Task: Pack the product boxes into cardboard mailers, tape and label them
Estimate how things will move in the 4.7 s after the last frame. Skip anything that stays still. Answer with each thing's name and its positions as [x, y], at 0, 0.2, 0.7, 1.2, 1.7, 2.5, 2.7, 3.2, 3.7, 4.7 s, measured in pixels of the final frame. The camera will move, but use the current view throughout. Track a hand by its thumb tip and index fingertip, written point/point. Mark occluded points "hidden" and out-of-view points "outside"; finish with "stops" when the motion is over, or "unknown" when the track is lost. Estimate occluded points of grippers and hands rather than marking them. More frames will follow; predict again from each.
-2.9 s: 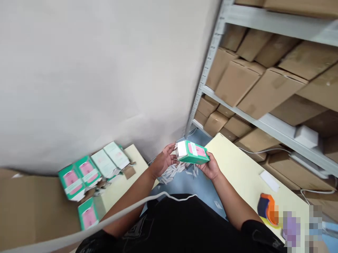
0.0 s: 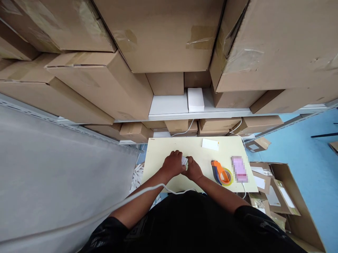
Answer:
green and pink product box: [184, 162] [184, 163] [183, 163] [185, 164] [184, 162] [184, 163] [185, 162] [184, 162] [172, 146] [167, 139]
pale blue bottle with silver cap: hidden hidden hidden hidden hidden [181, 165] [182, 164] [184, 162] [157, 157] [183, 162]
left hand: [183, 166]/[183, 158] [182, 167]/[183, 157] [181, 169]/[182, 153] [181, 167]/[184, 158] [180, 167]/[184, 155] [177, 166]/[181, 165] [181, 167]/[180, 165] [183, 166]/[182, 160] [153, 163]/[150, 152] [172, 160]/[171, 146]

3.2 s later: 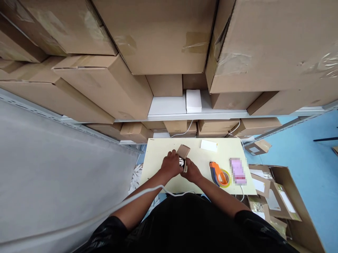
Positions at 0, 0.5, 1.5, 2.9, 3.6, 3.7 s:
green and pink product box: [183, 162] [171, 147] [166, 140] stops
pale blue bottle with silver cap: [181, 162] [154, 156] [179, 161] [166, 234] [217, 235] [225, 228]
left hand: [180, 166]/[180, 160] [150, 161]/[147, 150] [168, 158]/[168, 145] outside/[164, 215] outside/[210, 215] outside/[215, 210]
right hand: [183, 172]/[183, 159] [171, 156]/[172, 143] [183, 165]/[178, 160] outside/[173, 229] outside/[213, 230] [232, 248]/[222, 217]

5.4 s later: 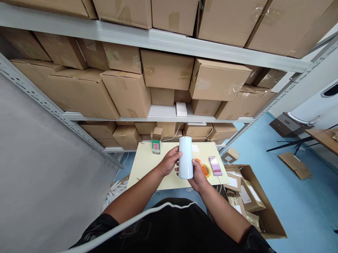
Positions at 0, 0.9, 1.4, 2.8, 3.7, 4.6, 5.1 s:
green and pink product box: [156, 144] [156, 144] [156, 144] [156, 144] [162, 147] [169, 157] [170, 157]
pale blue bottle with silver cap: [185, 157] [192, 152] [189, 153] [182, 158] [189, 159] [170, 154] [170, 156]
left hand: [182, 153]/[186, 149] [187, 146]/[191, 145] unknown
right hand: [192, 159]/[183, 159] [198, 154]/[190, 155] [196, 153]/[186, 158] [185, 154]/[193, 142] [193, 153]/[199, 148] [171, 157]/[172, 151] [172, 159]/[171, 155]

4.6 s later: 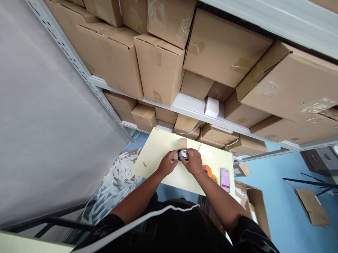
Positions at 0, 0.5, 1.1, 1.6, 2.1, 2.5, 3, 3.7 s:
green and pink product box: [180, 155] [181, 155] [182, 155] [183, 156] [183, 156] [182, 157] [170, 144] [166, 134]
left hand: [176, 160]/[178, 151] [177, 160]/[179, 151] [179, 149]/[181, 144] [179, 157]/[183, 157] [181, 160]/[184, 161] [175, 164]/[177, 153] [167, 150]/[167, 142] [157, 141]/[156, 135]
right hand: [183, 157]/[186, 152] [184, 159]/[183, 154] [185, 163]/[184, 155] [185, 162]/[187, 154] [185, 162]/[186, 155] [182, 165]/[186, 152] [169, 151]/[172, 142] [164, 145]/[172, 137]

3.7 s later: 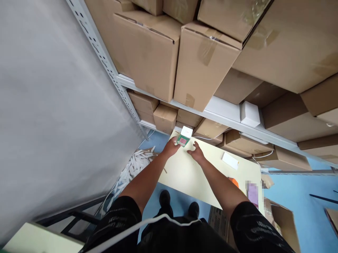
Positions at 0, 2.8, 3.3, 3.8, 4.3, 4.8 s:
brown cardboard mailer: hidden hidden hidden hidden outside [207, 209]
right hand: [187, 151]/[194, 141] outside outside unknown

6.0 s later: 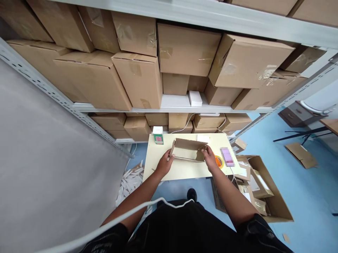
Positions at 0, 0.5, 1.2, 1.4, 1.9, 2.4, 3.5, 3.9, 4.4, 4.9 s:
brown cardboard mailer: [189, 150] [195, 142] [198, 140] [195, 141] [192, 141] [195, 141] [186, 142] stops
orange and blue tape dispenser: [218, 162] [218, 162] [218, 162] [218, 162] [218, 162] [218, 162] [207, 142] [196, 144] stops
left hand: [173, 155]/[172, 149] [180, 153]/[177, 144] [182, 145]/[186, 138] [181, 151]/[184, 146] [179, 154]/[173, 143] [181, 154]/[178, 143] [179, 149]/[179, 144] [178, 137]/[180, 142] [183, 136]/[180, 139] [165, 142]/[164, 144]
right hand: [203, 149]/[205, 146] [205, 148]/[200, 145] [199, 149]/[205, 140] [199, 149]/[201, 141] [200, 151]/[200, 143] [202, 152]/[204, 143] [213, 137]/[212, 143] [197, 135]/[195, 141] [195, 135]/[194, 141] [195, 135]/[196, 141]

